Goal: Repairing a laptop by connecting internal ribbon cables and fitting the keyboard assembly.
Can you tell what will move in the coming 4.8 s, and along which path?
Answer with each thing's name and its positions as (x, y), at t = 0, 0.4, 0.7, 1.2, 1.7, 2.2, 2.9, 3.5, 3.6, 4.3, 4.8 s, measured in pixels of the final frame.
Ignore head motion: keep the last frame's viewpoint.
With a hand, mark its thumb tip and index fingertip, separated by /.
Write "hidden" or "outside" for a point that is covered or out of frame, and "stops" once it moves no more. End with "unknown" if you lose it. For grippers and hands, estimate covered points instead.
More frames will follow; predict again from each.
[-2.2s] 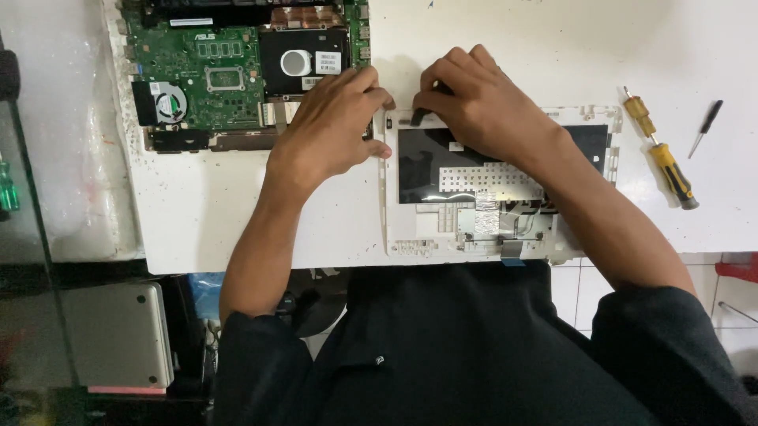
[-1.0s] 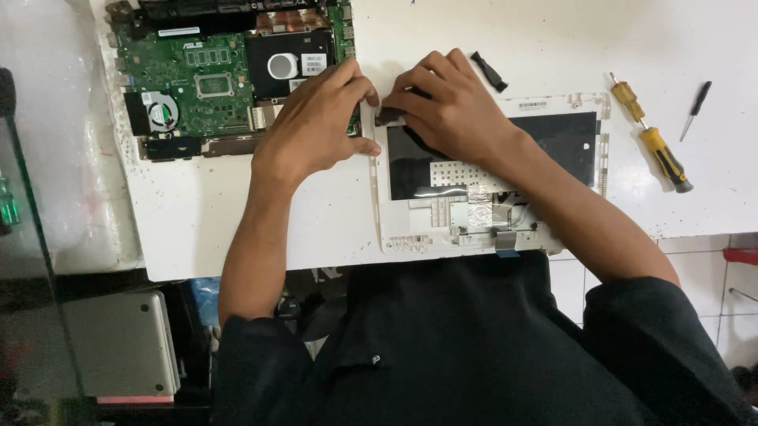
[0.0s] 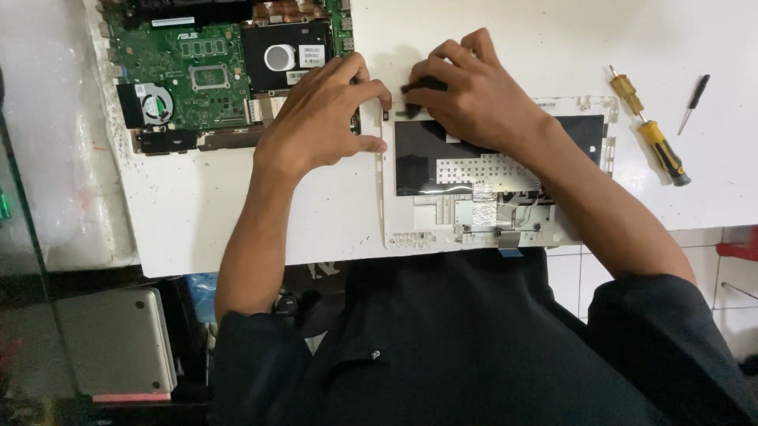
black foam sponge: (424, 91) (444, 75) (445, 89) (457, 91) (436, 106) (435, 107) (436, 104) (457, 99) (447, 109) (458, 114) (485, 128)
left hand: (382, 150)/(383, 112) (382, 150)/(384, 115) (398, 152)/(405, 92) (399, 157)/(411, 100) (432, 122)/(427, 93) (426, 126)/(421, 97) (426, 125)/(420, 98) (427, 127)/(422, 99) (427, 125)/(423, 100) (425, 127)/(425, 104) (424, 128)/(421, 111)
right hand: (420, 95)/(411, 97) (438, 74)/(428, 78) (436, 90)/(431, 92) (453, 93)/(445, 94) (438, 110)/(429, 90) (432, 111)/(436, 97) (438, 105)/(436, 94) (447, 107)/(446, 90) (444, 115)/(440, 99) (462, 110)/(454, 103) (502, 126)/(482, 106)

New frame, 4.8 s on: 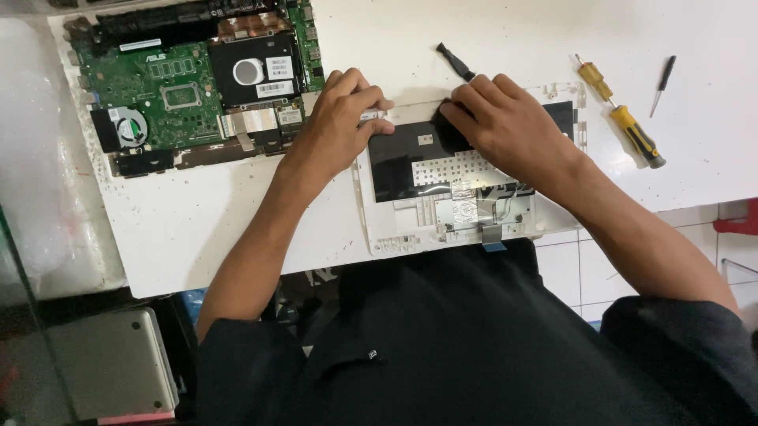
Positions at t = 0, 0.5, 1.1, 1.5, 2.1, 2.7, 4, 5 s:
black foam sponge: (450, 125) (449, 114) (503, 82) (503, 105) (472, 114) (534, 115) (494, 128) (515, 107)
left hand: (390, 130)/(385, 113) (392, 128)/(393, 107) (395, 128)/(388, 113) (433, 111)/(440, 83) (444, 100)/(452, 92) (435, 101)/(444, 104) (443, 100)/(446, 98) (444, 100)/(447, 98)
right hand: (467, 123)/(444, 104) (450, 114)/(431, 105) (503, 85)/(482, 83) (497, 111)/(491, 82) (481, 128)/(475, 108) (550, 111)/(533, 102) (489, 121)/(488, 106) (519, 125)/(507, 106)

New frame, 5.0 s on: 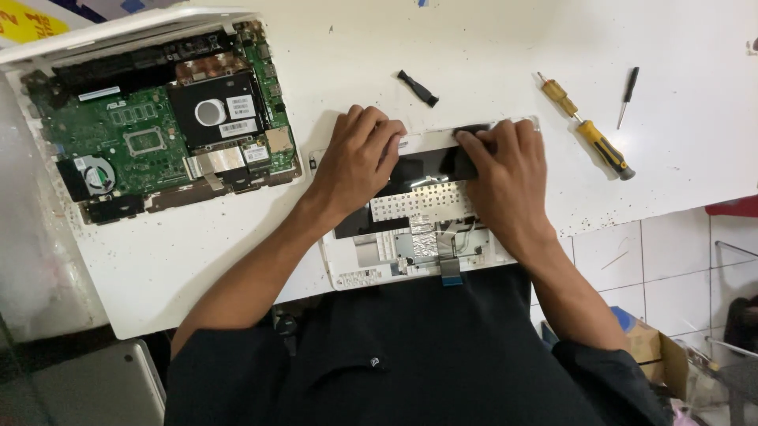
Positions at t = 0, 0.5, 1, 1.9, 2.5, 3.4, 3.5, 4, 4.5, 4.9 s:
black foam sponge: (471, 138) (484, 155) (473, 156) (541, 112) (531, 120) (535, 131) (499, 141) (533, 134) (546, 130) (540, 124)
left hand: (399, 137)/(403, 135) (399, 136)/(401, 134) (400, 134)/(405, 133) (393, 147)/(420, 126) (392, 145)/(423, 126) (426, 162)/(453, 136) stops
right hand: (477, 156)/(463, 139) (492, 153)/(477, 134) (474, 153)/(462, 133) (544, 106)/(534, 89) (516, 112)/(517, 102) (533, 122)/(524, 121) (495, 144)/(490, 137) (527, 127)/(520, 118) (540, 123)/(544, 115) (513, 129)/(531, 112)

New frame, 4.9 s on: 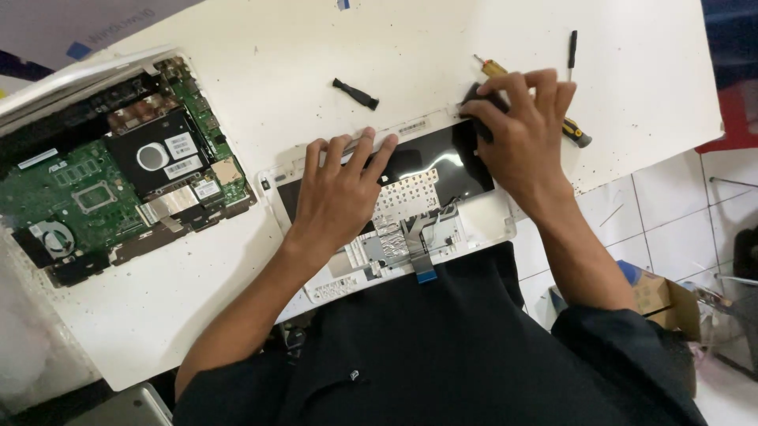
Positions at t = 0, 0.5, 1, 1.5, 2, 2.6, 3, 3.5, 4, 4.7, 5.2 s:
black foam sponge: (486, 109) (407, 77) stops
small black brush: (355, 93) (356, 96) (474, 156) (478, 157) (470, 111) (508, 103) (497, 89) (491, 93) (503, 81) (518, 89) (509, 86)
left hand: (372, 170)/(390, 136) (337, 133)/(357, 101) (472, 168)/(470, 152) (462, 165)/(463, 159) (443, 157)/(446, 143) (440, 155)/(442, 140) (432, 161)/(441, 143) (434, 162)/(442, 145) (433, 162)/(442, 145) (436, 162)/(443, 146) (430, 164)/(438, 147)
right hand: (457, 119)/(468, 100) (456, 99)/(426, 62) (486, 164)/(488, 137) (497, 159)/(497, 153) (468, 112)/(468, 107) (488, 107)/(490, 101) (484, 88)/(482, 79) (479, 87)/(477, 87) (484, 78)/(496, 91) (501, 83)/(509, 101) (494, 77)/(506, 90)

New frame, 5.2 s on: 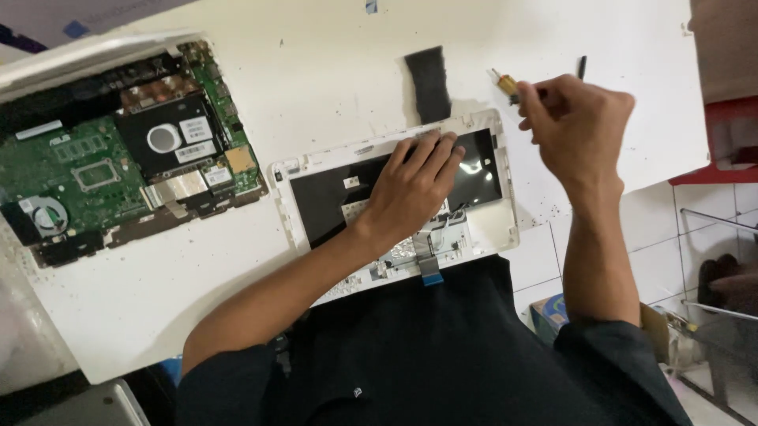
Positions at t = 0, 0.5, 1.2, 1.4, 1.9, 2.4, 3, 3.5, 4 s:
black foam sponge: (429, 85) (429, 85) (429, 85) (429, 85) (429, 85) (429, 85) (429, 85) (419, 83) (447, 86)
small black brush: (527, 96) (520, 111) (526, 95) (518, 109) (489, 145) (524, 111) (404, 128) (367, 126) (359, 129)
left hand: (449, 164)/(458, 148) (444, 170)/(452, 155) (361, 148)/(381, 165) (369, 143)/(390, 149) (357, 148)/(375, 133) (347, 148)/(372, 133) (379, 150)/(374, 120) (329, 146)/(348, 129) (333, 149)/(348, 125)
right hand: (519, 85)/(529, 98) (511, 98)/(520, 103) (523, 80)/(523, 95) (512, 97)/(515, 103) (472, 150)/(480, 156) (518, 102)/(528, 106) (398, 136)/(406, 125) (429, 84)/(375, 81) (434, 95)/(427, 78)

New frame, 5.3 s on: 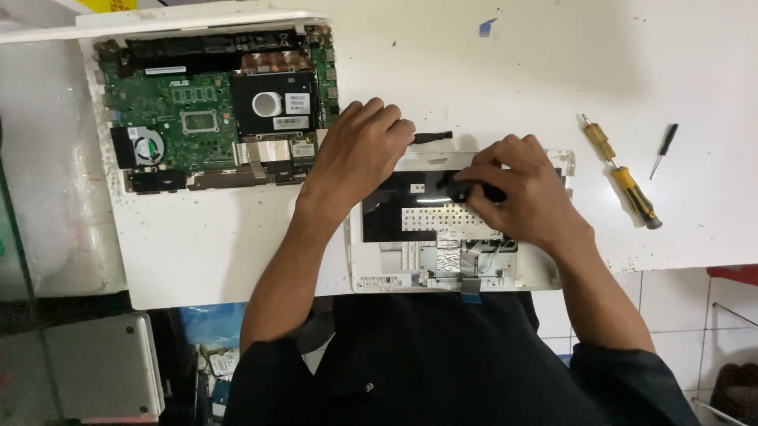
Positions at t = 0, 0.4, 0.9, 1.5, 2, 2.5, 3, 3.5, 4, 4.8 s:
black foam sponge: (476, 191) (410, 172) (366, 227) (363, 274) (356, 288) (349, 302) (386, 276) (364, 241) (371, 195) (379, 249)
white laptop keyboard assembly: (461, 221) (455, 226) (446, 225) (443, 228) (439, 232) (435, 233) (438, 231) (450, 220) (447, 217) (453, 223)
left hand: (404, 135)/(397, 141) (365, 160)/(355, 163) (321, 160)/(330, 178) (324, 151)/(331, 168) (335, 158)/(317, 152) (309, 160)/(328, 167) (311, 155)/(331, 167) (323, 153)/(331, 169) (322, 155)/(330, 165) (346, 160)/(337, 164)
right hand: (471, 183)/(463, 177) (405, 171)/(398, 164) (350, 248)/(338, 236) (354, 291)/(340, 294) (340, 316)/(336, 306) (326, 315)/(333, 311) (371, 297)/(363, 288) (363, 248)/(342, 252) (353, 209)/(338, 207) (356, 262)/(362, 263)

